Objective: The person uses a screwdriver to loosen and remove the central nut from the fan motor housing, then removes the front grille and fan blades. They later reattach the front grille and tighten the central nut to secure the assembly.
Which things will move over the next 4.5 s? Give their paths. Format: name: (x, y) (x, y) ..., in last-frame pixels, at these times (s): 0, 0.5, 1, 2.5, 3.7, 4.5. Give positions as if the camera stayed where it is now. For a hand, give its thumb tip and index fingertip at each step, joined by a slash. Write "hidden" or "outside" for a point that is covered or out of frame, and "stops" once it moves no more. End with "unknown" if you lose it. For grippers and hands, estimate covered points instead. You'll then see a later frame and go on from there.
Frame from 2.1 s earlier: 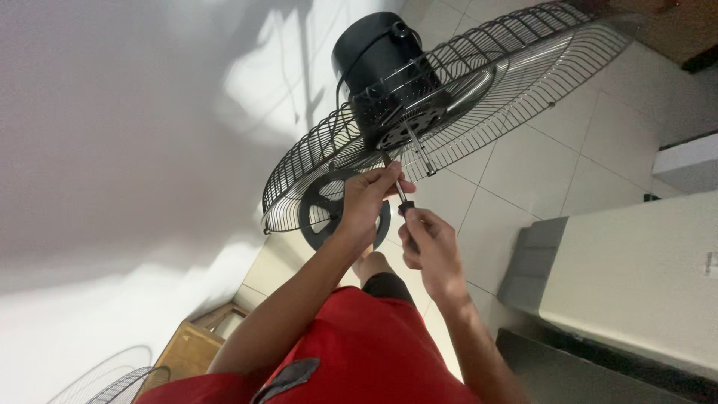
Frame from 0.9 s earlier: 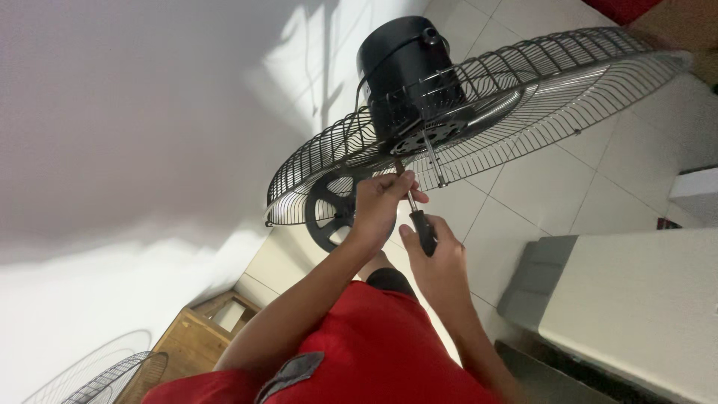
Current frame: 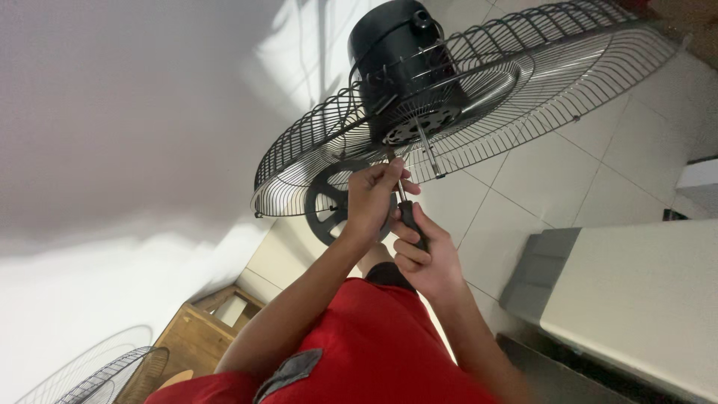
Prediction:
right hand: (425, 207)/(398, 227) (420, 200)/(401, 216) (420, 208)/(402, 216) (429, 221)/(406, 221) (408, 222)/(417, 213) (423, 205)/(402, 218)

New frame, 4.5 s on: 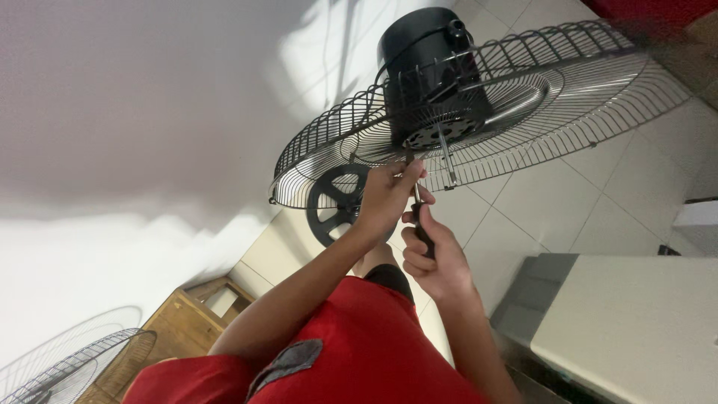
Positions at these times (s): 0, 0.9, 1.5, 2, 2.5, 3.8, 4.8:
black-handled screwdriver: (418, 205) (418, 208) (419, 211) (417, 211) (417, 207) (392, 273) outside
left hand: (418, 164)/(424, 179) (415, 169)/(423, 186) (419, 170)/(425, 187) (419, 169)/(425, 187) (418, 164)/(425, 182) (342, 282)/(350, 274) outside
right hand: (427, 209)/(404, 220) (412, 214)/(410, 235) (419, 214)/(410, 236) (422, 212)/(408, 230) (424, 207)/(408, 222) (395, 276)/(398, 292) outside

